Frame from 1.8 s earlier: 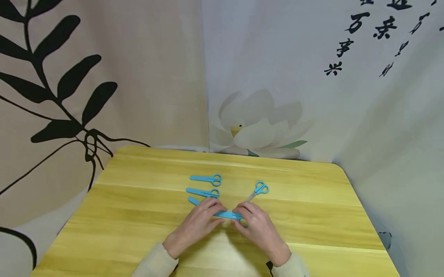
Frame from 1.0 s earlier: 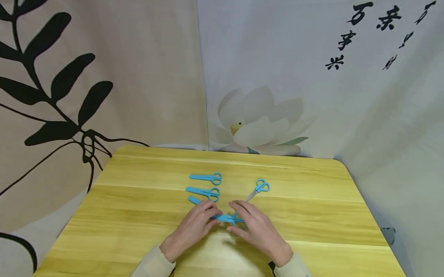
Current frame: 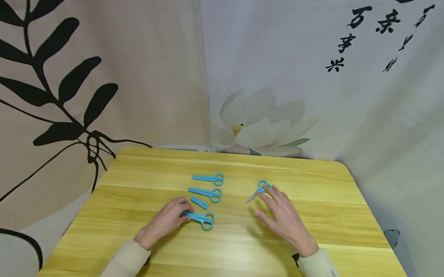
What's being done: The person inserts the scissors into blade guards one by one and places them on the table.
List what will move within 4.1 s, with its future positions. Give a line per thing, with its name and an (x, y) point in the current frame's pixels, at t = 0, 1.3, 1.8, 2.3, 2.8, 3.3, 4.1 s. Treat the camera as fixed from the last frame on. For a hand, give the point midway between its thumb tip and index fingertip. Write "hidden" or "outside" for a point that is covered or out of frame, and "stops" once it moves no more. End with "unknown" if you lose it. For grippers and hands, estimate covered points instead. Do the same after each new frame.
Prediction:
blue-handled scissors: (259, 191) (259, 191) (258, 192) (258, 194) (259, 195) (257, 197) (260, 202)
left hand: (189, 216) (191, 207) (189, 211) (190, 211) (191, 208) (196, 205) (199, 205)
right hand: (251, 202) (257, 195) (252, 193) (253, 195) (254, 197) (253, 199) (257, 204)

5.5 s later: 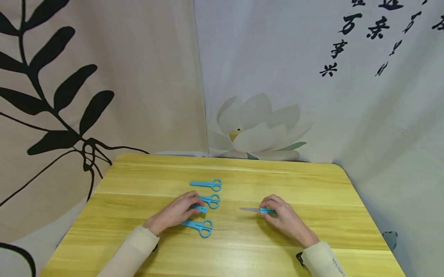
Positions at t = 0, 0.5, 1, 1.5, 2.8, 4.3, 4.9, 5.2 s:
blue-handled scissors: (259, 210) (257, 211) (253, 214) (250, 215) (247, 217) (243, 216) (240, 217) (239, 216)
blue plastic blade guard: (198, 209) (205, 209) (209, 210) (211, 212) (215, 214) (218, 215) stops
left hand: (198, 209) (203, 210) (207, 210) (209, 213) (214, 215) (216, 216) stops
right hand: (256, 212) (253, 213) (250, 215) (247, 217) (244, 218) (239, 218) (236, 218) (235, 218)

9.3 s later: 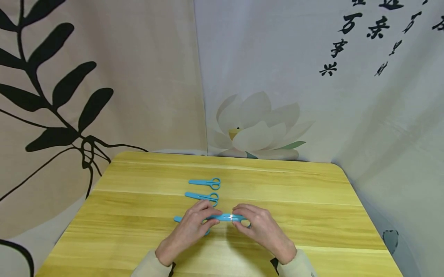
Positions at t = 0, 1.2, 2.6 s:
blue-handled scissors: (232, 218) (231, 219) (206, 210)
blue plastic blade guard: (221, 217) (220, 218) (195, 208)
left hand: (217, 219) (218, 221) (193, 208)
right hand: (228, 218) (226, 220) (240, 207)

